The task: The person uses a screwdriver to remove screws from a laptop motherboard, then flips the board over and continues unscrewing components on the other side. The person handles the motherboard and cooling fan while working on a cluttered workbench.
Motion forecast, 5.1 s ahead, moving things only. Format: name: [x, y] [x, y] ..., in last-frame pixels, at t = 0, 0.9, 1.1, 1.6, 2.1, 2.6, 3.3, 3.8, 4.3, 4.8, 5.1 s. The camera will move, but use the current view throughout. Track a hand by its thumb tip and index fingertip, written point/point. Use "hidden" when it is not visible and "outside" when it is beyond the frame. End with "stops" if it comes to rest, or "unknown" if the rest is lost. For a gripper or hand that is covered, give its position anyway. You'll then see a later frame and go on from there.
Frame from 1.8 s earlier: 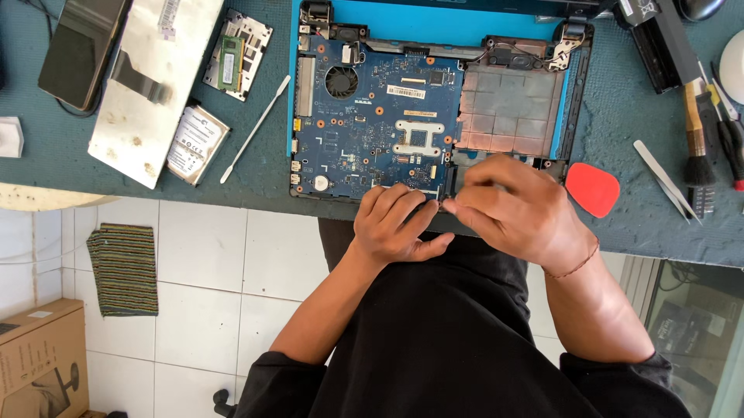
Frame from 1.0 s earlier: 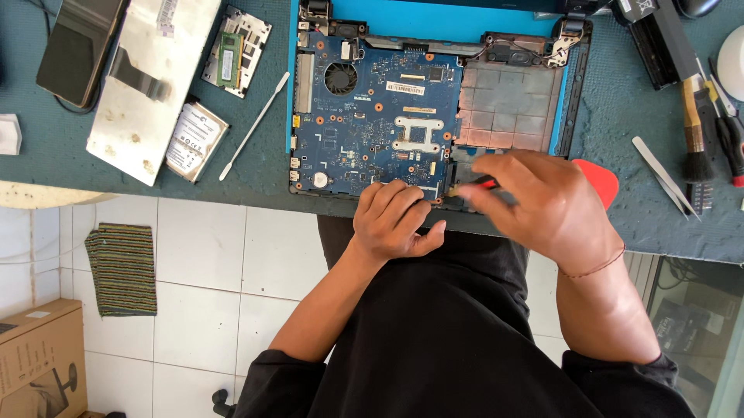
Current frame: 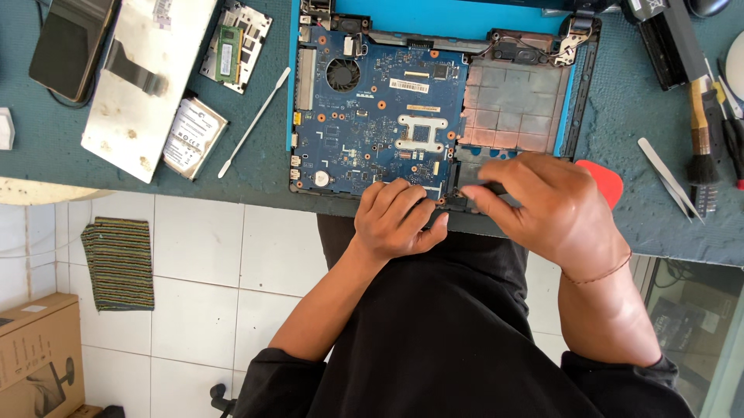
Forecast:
black and red screwdriver: [486, 188] [512, 172] [523, 168] [520, 182] [528, 197] [558, 207] [488, 117] [488, 112] [500, 109] [494, 122] [490, 127]
left hand: [445, 214]/[430, 206] [446, 207]/[431, 201] [449, 208]/[434, 197] [453, 209]/[450, 204] [463, 214]/[460, 206] [440, 208]/[424, 195] [382, 201]/[336, 126] [382, 201]/[332, 126] [376, 205]/[328, 128] [385, 200]/[336, 134] [385, 200]/[337, 134]
right hand: [469, 187]/[489, 179] [509, 168]/[529, 153] [531, 153]/[550, 147] [528, 174]/[550, 162] [522, 198]/[552, 187] [575, 177]/[601, 166] [459, 133]/[464, 121] [453, 128]/[480, 131] [462, 118]/[475, 122] [462, 131]/[473, 131] [461, 134]/[467, 140]

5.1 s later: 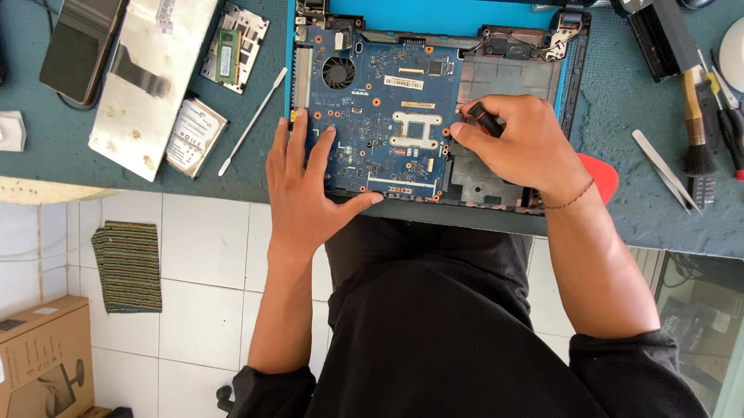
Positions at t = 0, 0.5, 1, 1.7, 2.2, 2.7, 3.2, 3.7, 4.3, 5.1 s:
black and red screwdriver: [484, 120] [506, 161] [518, 169] [505, 204] [503, 205] [494, 193] [506, 192] [510, 201] [503, 199] [470, 185]
left hand: [381, 193]/[334, 129] [447, 224]/[438, 196] [451, 212]/[442, 194] [460, 226]/[450, 201] [450, 225]/[460, 219] [444, 213]/[441, 201] [422, 211]/[427, 204] [440, 225]/[430, 226] [429, 205]/[424, 209] [439, 203]/[429, 183]
right hand: [456, 127]/[462, 133] [549, 140]/[520, 145] [571, 147]/[538, 150] [506, 205]/[524, 180] [498, 203]/[515, 174] [519, 177]/[519, 176] [543, 174]/[539, 173] [546, 184]/[544, 180] [491, 202]/[530, 180] [462, 192]/[470, 163]

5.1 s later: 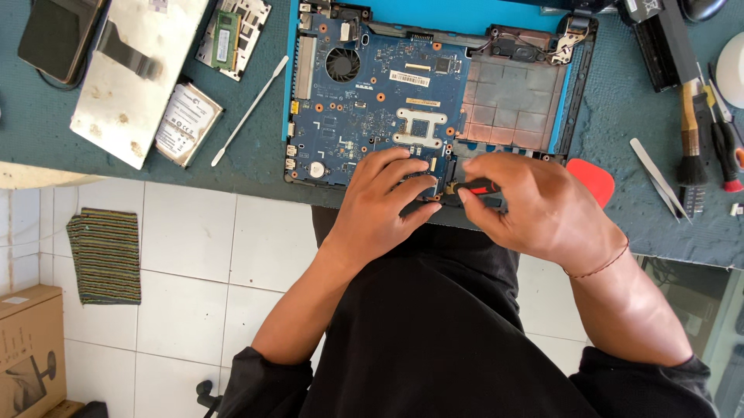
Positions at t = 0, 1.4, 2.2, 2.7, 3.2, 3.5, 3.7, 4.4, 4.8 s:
black and red screwdriver: [474, 187] [508, 181] [519, 184] [516, 196] [506, 171] [484, 176] [475, 184] [463, 186] [458, 187]
left hand: [440, 204]/[431, 183] [452, 207]/[440, 183] [440, 207]/[439, 198] [437, 203]/[437, 193] [439, 193]/[425, 164] [417, 188]/[449, 168] [439, 156]/[459, 157] [465, 159]/[458, 132] [465, 160]/[465, 138]
right hand: [466, 193]/[477, 164] [497, 173]/[539, 158] [517, 177]/[559, 158] [497, 188]/[544, 178] [489, 170]/[540, 150] [472, 181]/[491, 140] [468, 190]/[485, 151] [461, 189]/[461, 160] [456, 193]/[460, 174]

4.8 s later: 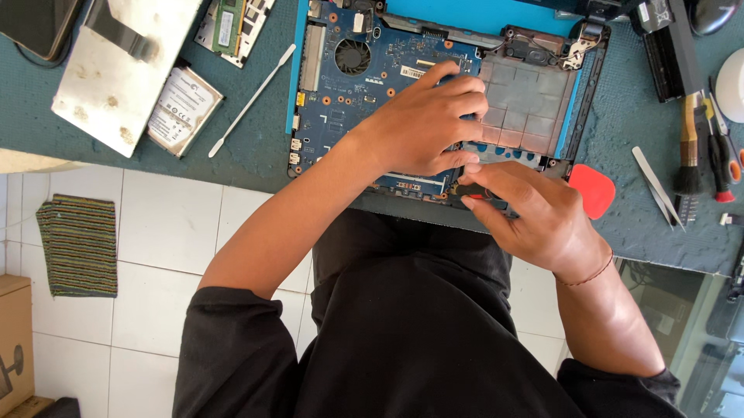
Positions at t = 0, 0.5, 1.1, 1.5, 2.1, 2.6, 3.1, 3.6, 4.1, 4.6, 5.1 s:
black and red screwdriver: [473, 190] [469, 191] [460, 195] [470, 195] [471, 195] [466, 197] [485, 199] [482, 196] [606, 145] [595, 130] [591, 140]
left hand: [474, 162]/[474, 139] [474, 160]/[473, 138] [473, 165]/[473, 142] [472, 164]/[466, 136] [473, 165]/[467, 137] [473, 166]/[465, 139] [474, 165]/[462, 139] [473, 165]/[466, 137] [481, 164]/[473, 136] [473, 178]/[485, 138] [363, 158]/[324, 103]
right hand: [470, 196]/[476, 177] [478, 200]/[471, 171] [456, 198]/[480, 196] [461, 205]/[503, 206] [460, 204]/[504, 201] [485, 208]/[478, 186] [461, 195]/[524, 200] [483, 206]/[490, 178] [607, 149]/[616, 155] [601, 147]/[605, 163] [460, 141]/[484, 105]

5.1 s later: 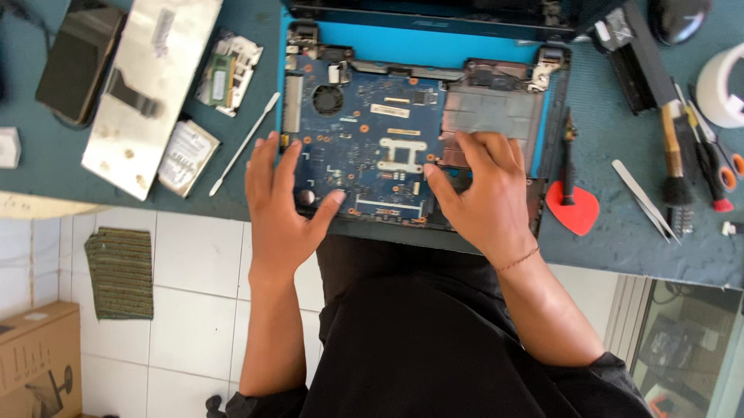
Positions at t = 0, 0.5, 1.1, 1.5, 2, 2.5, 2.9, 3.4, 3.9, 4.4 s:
blue laptop motherboard with fan: [364, 139] [363, 143] [370, 144] [371, 142] [372, 143] [369, 146] [366, 150] stops
left hand: [338, 193]/[300, 147] [352, 225]/[298, 148] [347, 224]/[270, 143] [345, 220]/[266, 144] [331, 210]/[257, 144] [319, 215]/[256, 146] [314, 217]/[268, 157] [313, 220]/[268, 162] [317, 222]/[275, 163] [342, 110]/[335, 69]
right hand: [429, 170]/[451, 135] [416, 156]/[449, 138] [425, 150]/[444, 128] [425, 146]/[441, 106] [438, 143]/[447, 110] [442, 147]/[448, 115] [434, 150]/[442, 118] [425, 155]/[433, 111] [438, 161]/[441, 118] [428, 166]/[435, 115]

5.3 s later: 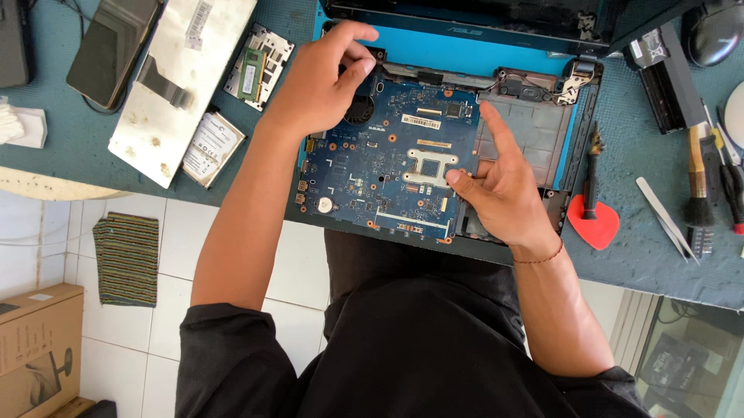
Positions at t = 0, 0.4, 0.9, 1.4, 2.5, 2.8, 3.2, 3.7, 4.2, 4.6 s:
blue laptop motherboard with fan: [387, 156] [387, 157] [387, 156] [387, 154] [405, 118] [413, 106] [438, 100] [442, 131] [455, 149] [455, 149]
left hand: [368, 65]/[376, 36] [387, 66]/[380, 45] [377, 48]/[371, 39] [278, 138]/[288, 106] [305, 112]/[310, 87] [305, 102]/[305, 122] [319, 105]/[290, 139] [371, 141]/[333, 90] [386, 172]/[348, 114] [398, 191]/[354, 126]
right hand: [453, 173]/[487, 105] [452, 175]/[487, 106] [453, 174]/[486, 106] [467, 166]/[487, 115] [520, 118]/[495, 103] [499, 129]/[503, 106] [527, 132]/[534, 104] [548, 142]/[538, 146] [541, 153]/[541, 136] [540, 155]/[539, 135]

